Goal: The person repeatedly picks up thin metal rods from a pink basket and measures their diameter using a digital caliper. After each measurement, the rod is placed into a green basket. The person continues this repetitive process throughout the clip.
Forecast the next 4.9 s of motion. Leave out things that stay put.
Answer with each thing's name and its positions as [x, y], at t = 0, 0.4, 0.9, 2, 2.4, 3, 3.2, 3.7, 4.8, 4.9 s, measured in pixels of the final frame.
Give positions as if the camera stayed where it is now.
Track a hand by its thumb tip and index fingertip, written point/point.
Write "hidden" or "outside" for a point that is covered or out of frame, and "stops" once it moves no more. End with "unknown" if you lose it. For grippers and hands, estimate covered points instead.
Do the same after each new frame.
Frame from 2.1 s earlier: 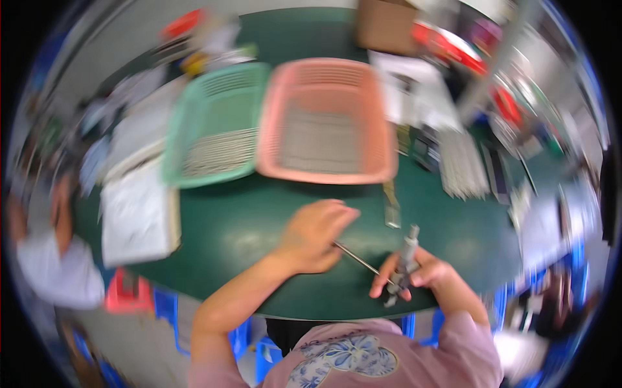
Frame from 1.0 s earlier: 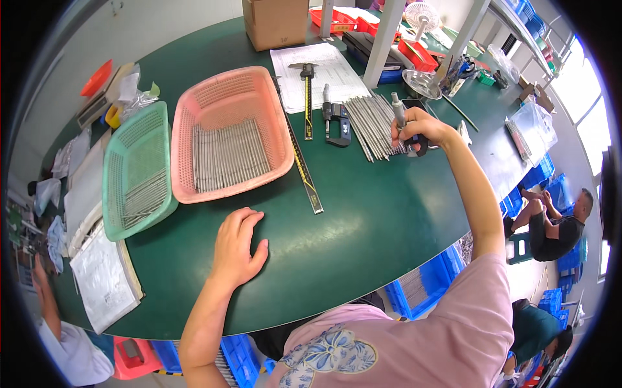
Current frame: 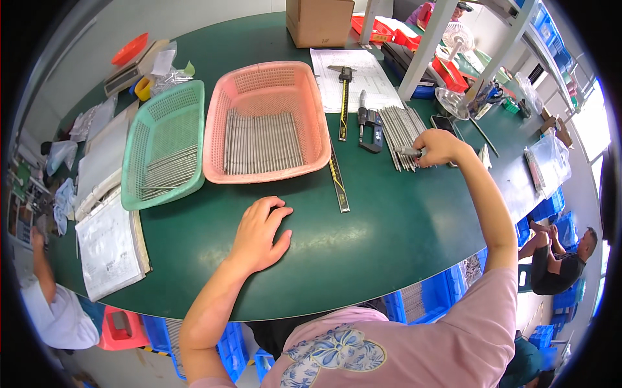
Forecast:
grey digital micrometer: [418, 152] [419, 174] [384, 218] [367, 200] [365, 211] [360, 211] stops
thin metal rod: hidden hidden hidden [268, 202] [281, 217] [284, 221] [285, 221] [284, 222] [286, 230] [286, 228]
left hand: [287, 234]/[288, 211] [274, 218]/[278, 214] [291, 130]/[277, 113] [275, 201]/[285, 200] [296, 221]/[302, 220] [301, 228]/[303, 224] [299, 226]/[305, 225] [299, 227]/[302, 222] [317, 247]/[307, 230] [320, 248]/[310, 232]
right hand: [422, 160]/[420, 153] [426, 175]/[407, 169] [402, 207]/[369, 221] [394, 158]/[350, 185] [385, 171]/[349, 200] [382, 174]/[346, 203] [385, 174]/[347, 206] [385, 173]/[345, 207] [376, 174]/[341, 208] [376, 173]/[340, 209]

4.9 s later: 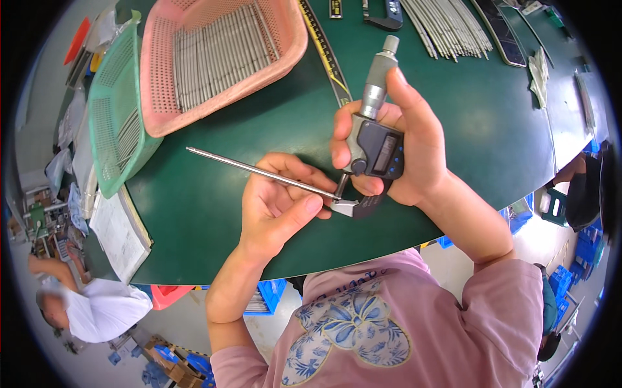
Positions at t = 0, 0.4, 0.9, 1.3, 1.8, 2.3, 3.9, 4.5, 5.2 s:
left hand: [318, 195]/[302, 169] [324, 199]/[303, 174] [324, 204]/[305, 181] [321, 198]/[310, 175] stops

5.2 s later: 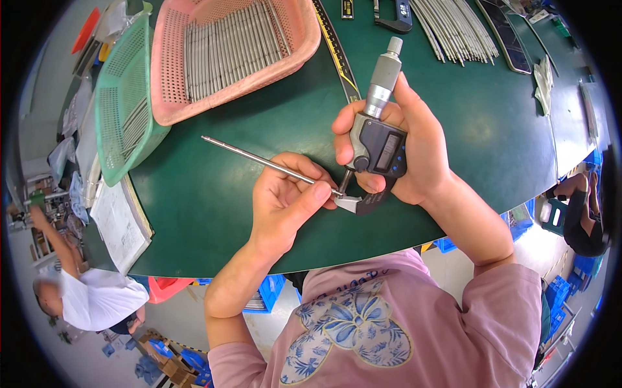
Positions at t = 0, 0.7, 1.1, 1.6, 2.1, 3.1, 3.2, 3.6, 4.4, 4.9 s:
left hand: [325, 186]/[314, 170] [328, 194]/[314, 175] [330, 195]/[318, 175] [329, 191]/[316, 174] [332, 201]/[321, 179] [328, 190]/[316, 176] stops

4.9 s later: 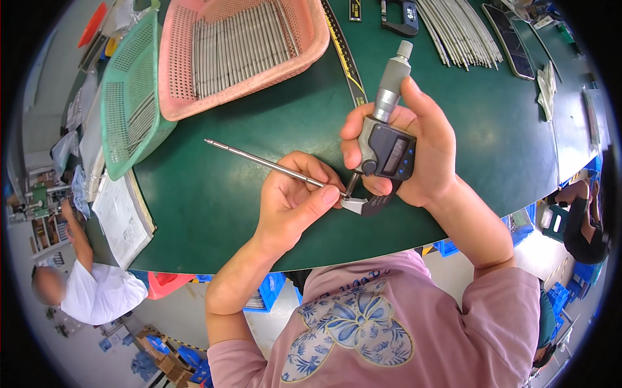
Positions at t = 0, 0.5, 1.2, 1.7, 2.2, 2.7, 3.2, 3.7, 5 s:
grey digital micrometer: [386, 141] [382, 140] [437, 230] [419, 198] [347, 196] [341, 176] [316, 180] [304, 178] [339, 184]
thin metal rod: [276, 168] [276, 169] [387, 69] [423, 25] hidden hidden hidden hidden hidden
left hand: [334, 190]/[321, 177] [332, 190]/[319, 177] [417, 151]/[404, 139] [445, 33]/[435, 40] [212, 28]/[208, 25] [217, 21]/[211, 23] [205, 22]/[198, 22] [195, 34]/[188, 29] [196, 49]/[190, 45]
right hand: [412, 76]/[352, 136] [405, 76]/[349, 137] [474, 147]/[374, 278] [462, 112]/[371, 215] [367, 140]/[320, 197] [338, 152]/[305, 192] [298, 147]/[279, 195] [284, 156]/[270, 195] [346, 151]/[307, 184]

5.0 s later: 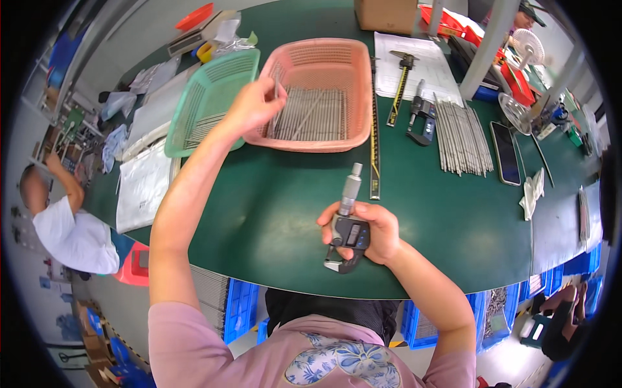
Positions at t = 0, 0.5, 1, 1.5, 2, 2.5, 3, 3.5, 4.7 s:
grey digital micrometer: [348, 226] [399, 199] [398, 202] [397, 201] [396, 199] [393, 202] stops
thin metal rod: [276, 102] [291, 144] [313, 188] [314, 192] [316, 194] [314, 194] [316, 195] [315, 196] [312, 201]
left hand: [283, 100]/[279, 95] [297, 143]/[303, 138] [318, 188]/[324, 185] [320, 193]/[326, 189] [341, 220]/[343, 205] [345, 221]/[341, 212] [345, 222]/[342, 213] [345, 222]/[340, 211] [345, 227]/[341, 214]
right hand: [360, 203]/[325, 221] [434, 165]/[381, 182] [432, 166]/[380, 186] [433, 166]/[381, 186] [430, 164]/[379, 189] [427, 166]/[375, 189] [425, 166]/[375, 193] [418, 168]/[373, 189] [418, 166]/[371, 191]

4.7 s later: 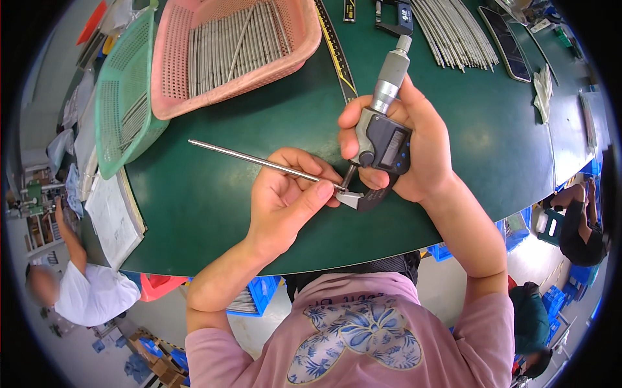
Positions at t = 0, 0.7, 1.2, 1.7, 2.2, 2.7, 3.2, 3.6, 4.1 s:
grey digital micrometer: [381, 133] [381, 135] [385, 136] [383, 135] [383, 137] [383, 136] [381, 138] [389, 135] [402, 135]
thin metal rod: [268, 165] [270, 167] [270, 167] [272, 167] [270, 172] [271, 171] [265, 179] [274, 173] [290, 138]
left hand: [327, 186]/[316, 167] [330, 191]/[321, 173] [329, 189]/[319, 173] [328, 187]/[318, 174] [333, 194]/[318, 177] [331, 191]/[321, 178] [331, 198]/[317, 182] [337, 196]/[323, 180] [368, 172]/[356, 161]
right hand: [411, 71]/[349, 124] [410, 70]/[348, 128] [415, 69]/[353, 131] [410, 69]/[348, 131] [409, 71]/[350, 131] [408, 70]/[350, 133] [407, 74]/[347, 133] [412, 69]/[356, 132] [420, 70]/[381, 100]

